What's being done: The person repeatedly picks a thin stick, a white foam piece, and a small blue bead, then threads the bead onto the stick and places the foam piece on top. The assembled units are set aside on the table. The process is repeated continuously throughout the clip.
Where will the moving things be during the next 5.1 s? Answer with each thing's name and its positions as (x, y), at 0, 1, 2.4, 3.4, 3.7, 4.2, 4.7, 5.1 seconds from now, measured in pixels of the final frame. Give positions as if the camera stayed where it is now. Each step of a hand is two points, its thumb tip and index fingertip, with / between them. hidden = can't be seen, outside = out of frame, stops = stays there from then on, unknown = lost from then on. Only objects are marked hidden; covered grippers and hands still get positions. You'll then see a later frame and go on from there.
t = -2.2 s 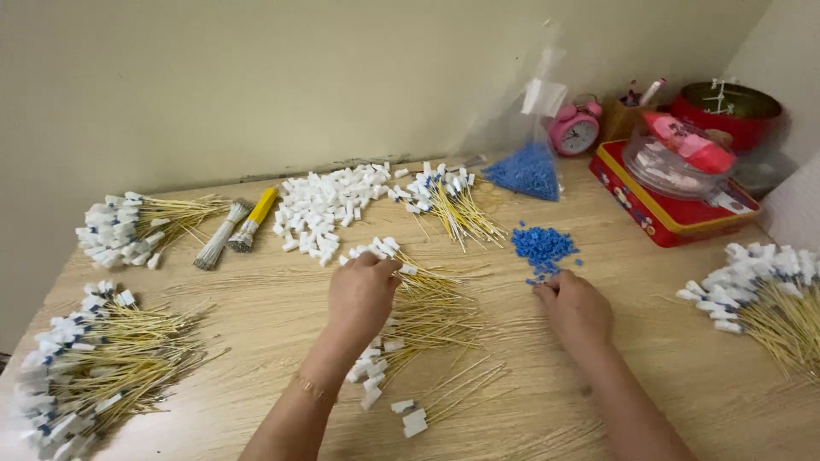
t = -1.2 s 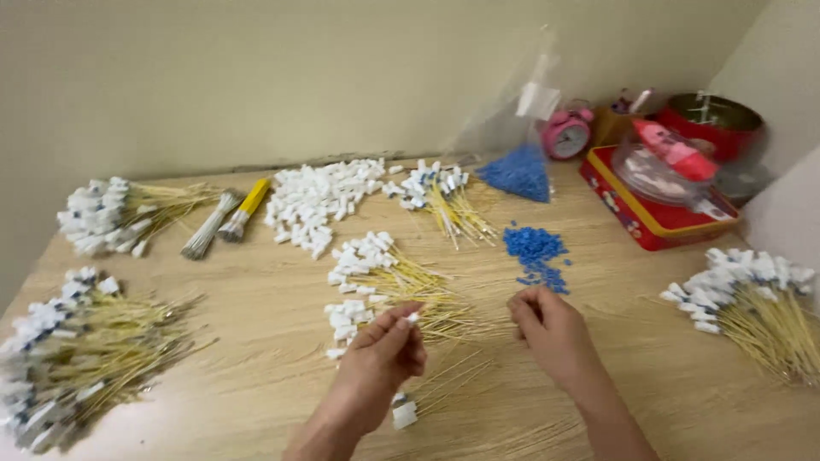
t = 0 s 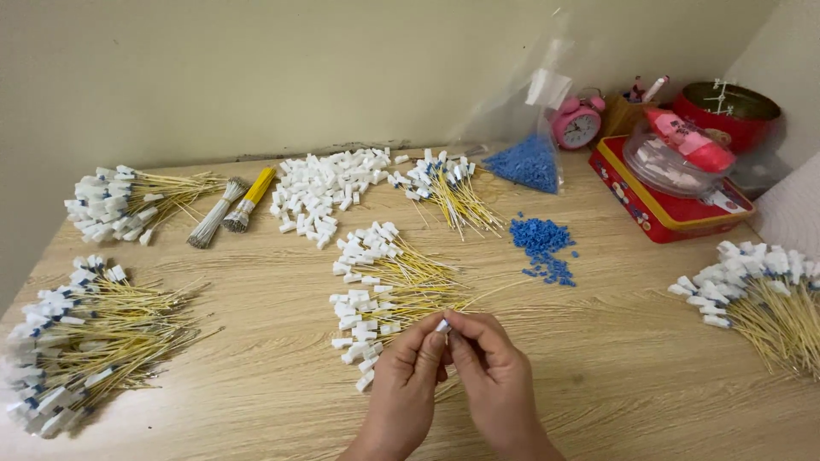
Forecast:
yellow wire with white connector: (442, 328) (446, 319) (396, 387) stops
yellow wire with white connector: hidden hidden hidden hidden (390, 304) (423, 334) (424, 341) hidden
small blue bead: hidden hidden hidden (452, 317) (433, 315) (432, 329) (433, 340) hidden
left hand: (438, 337)/(451, 318) (445, 330)/(452, 313) (364, 290)/(361, 281) (363, 294)/(356, 295) (394, 313)/(391, 302) (429, 346)/(429, 325) (434, 354)/(432, 338) (397, 371)/(393, 340)
right hand: (453, 341)/(444, 319) (459, 330)/(452, 313) (508, 279)/(512, 277) (458, 327)/(451, 312) (439, 322)/(434, 310) (439, 337)/(428, 323) (469, 331)/(457, 310) (528, 269)/(537, 263)

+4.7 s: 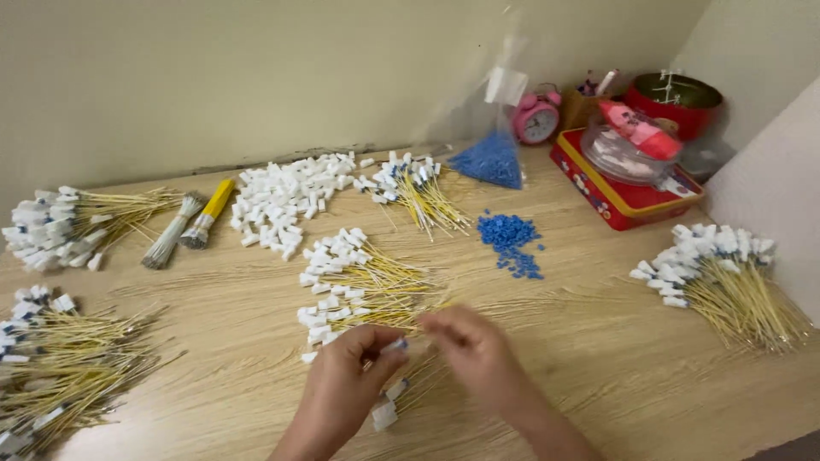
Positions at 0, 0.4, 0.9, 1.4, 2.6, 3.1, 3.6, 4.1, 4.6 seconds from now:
yellow wire with white connector: hidden hidden hidden (311, 318) (403, 354) (403, 348) hidden hidden hidden
small blue bead: hidden hidden hidden (438, 329) hidden (407, 345) hidden hidden hidden
left hand: (405, 357)/(403, 341) (370, 378)/(364, 348) (309, 325)/(312, 311) (319, 323)/(313, 312) (405, 366)/(408, 347) (407, 358)/(409, 345) (371, 387)/(365, 372) (328, 338)/(322, 327) (337, 343)/(343, 322)
right hand: (439, 330)/(426, 311) (496, 263)/(505, 256) (494, 278)/(494, 275) (444, 331)/(436, 324) (422, 364)/(407, 344) (430, 364)/(415, 336) (511, 277)/(515, 272) (508, 288)/(510, 285) (425, 355)/(419, 344)

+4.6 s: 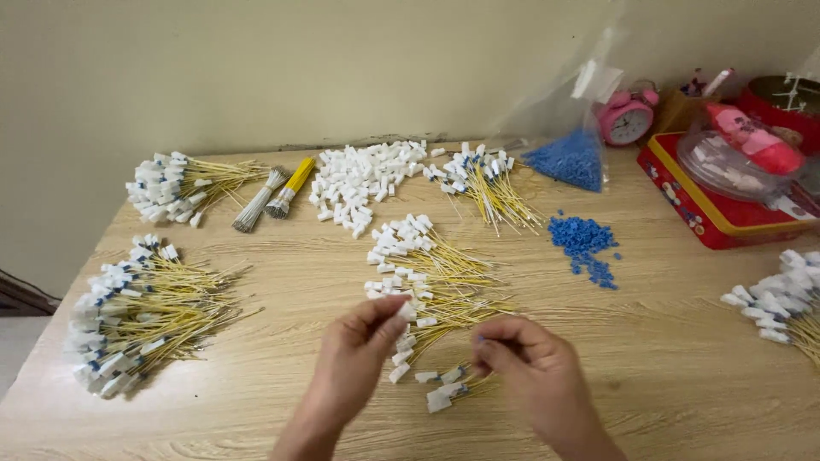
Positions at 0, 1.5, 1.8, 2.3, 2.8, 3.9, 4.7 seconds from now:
yellow wire with white connector: (407, 311) (466, 430) stops
yellow wire with white connector: hidden hidden hidden hidden (423, 322) (451, 355) hidden
small blue bead: (478, 338) (469, 409) (469, 409) (469, 409) (469, 409) hidden hidden
small blue bead: hidden hidden hidden (509, 324) (466, 346) (455, 352) hidden
left hand: (402, 321)/(408, 303) (402, 351)/(402, 331) (405, 340)/(404, 327) (401, 335)/(402, 328) (415, 337)/(414, 327) (447, 364)/(451, 347) (398, 346)/(397, 334)
right hand: (485, 348)/(480, 336) (572, 276)/(586, 273) (563, 278)/(578, 282) (515, 333)/(516, 325) (471, 352)/(464, 346) (478, 353)/(469, 336) (563, 270)/(576, 274)

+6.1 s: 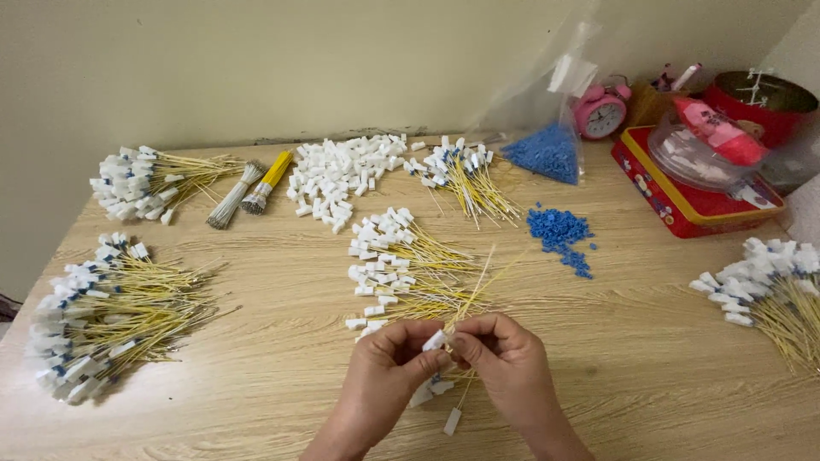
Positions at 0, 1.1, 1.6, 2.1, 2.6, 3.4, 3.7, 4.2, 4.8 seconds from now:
yellow wire with white connector: hidden hidden hidden hidden hidden (428, 321) (438, 330) (443, 338) (448, 345)
left hand: (443, 352)/(444, 333) (459, 354)/(458, 338) (450, 354)/(450, 333) (375, 308)/(374, 289) (362, 292)/(364, 277) (427, 335)/(433, 315) (429, 334)/(447, 320) (442, 349)/(454, 330) (450, 357)/(458, 334)
right hand: (461, 339)/(457, 334) (467, 339)/(457, 331) (485, 342)/(472, 324) (585, 278)/(590, 270) (577, 274)/(589, 275) (450, 334)/(448, 325) (455, 337)/(449, 327) (459, 337)/(453, 331) (464, 345)/(453, 338)

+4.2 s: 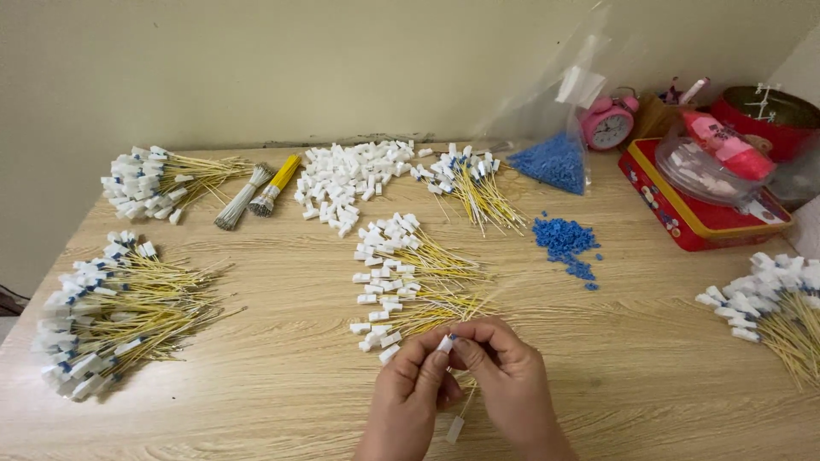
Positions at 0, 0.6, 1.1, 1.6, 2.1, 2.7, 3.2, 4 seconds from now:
yellow wire with white connector: hidden hidden hidden hidden hidden hidden (374, 309) (439, 359)
small blue bead: hidden hidden hidden hidden hidden hidden (519, 322) (445, 353)
left hand: (444, 355)/(457, 335) (452, 362)/(460, 339) (457, 362)/(464, 342) (455, 358)/(465, 346) (416, 348)/(415, 313) (374, 309)/(367, 298) (371, 322)/(371, 303) (449, 375)/(445, 352)
right hand: (462, 343)/(455, 336) (467, 350)/(456, 343) (466, 348)/(458, 343) (469, 359)/(458, 348) (601, 291)/(609, 284) (587, 287)/(595, 287) (517, 330)/(514, 320) (455, 360)/(447, 351)

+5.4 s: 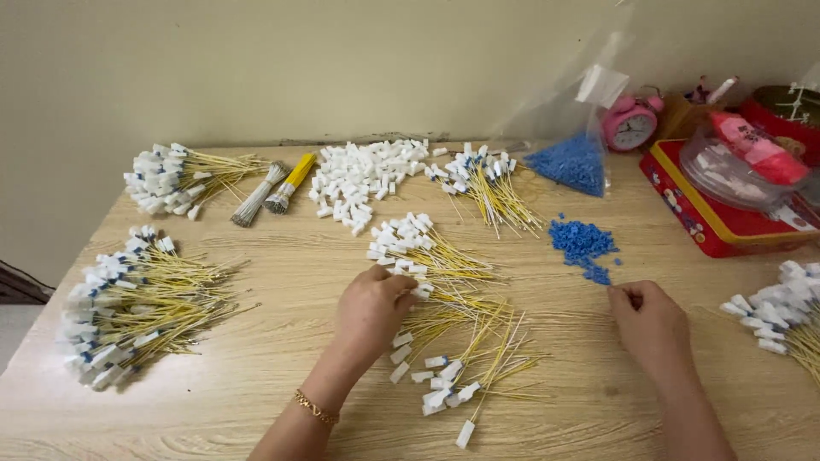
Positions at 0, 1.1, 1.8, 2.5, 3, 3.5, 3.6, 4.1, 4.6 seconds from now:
yellow wire with white connector: (420, 289) (449, 331) (453, 344) hidden hidden hidden hidden hidden hidden
yellow wire with white connector: hidden hidden hidden hidden (374, 284) (441, 334) (450, 345) (464, 353) (465, 348)
left hand: (409, 294)/(410, 283) (449, 342)/(455, 330) (455, 354)/(460, 338) (367, 284)/(366, 263) (368, 288)/(365, 279) (440, 351)/(440, 325) (453, 360)/(453, 336) (465, 366)/(467, 346) (464, 362)/(465, 342)
right hand: (612, 290)/(619, 292) (463, 333)/(456, 324) (470, 359)/(459, 338) (629, 260)/(635, 261) (618, 267)/(619, 273) (491, 344)/(481, 338) (479, 345)/(472, 341) (479, 346)/(468, 341) (479, 361)/(471, 335)

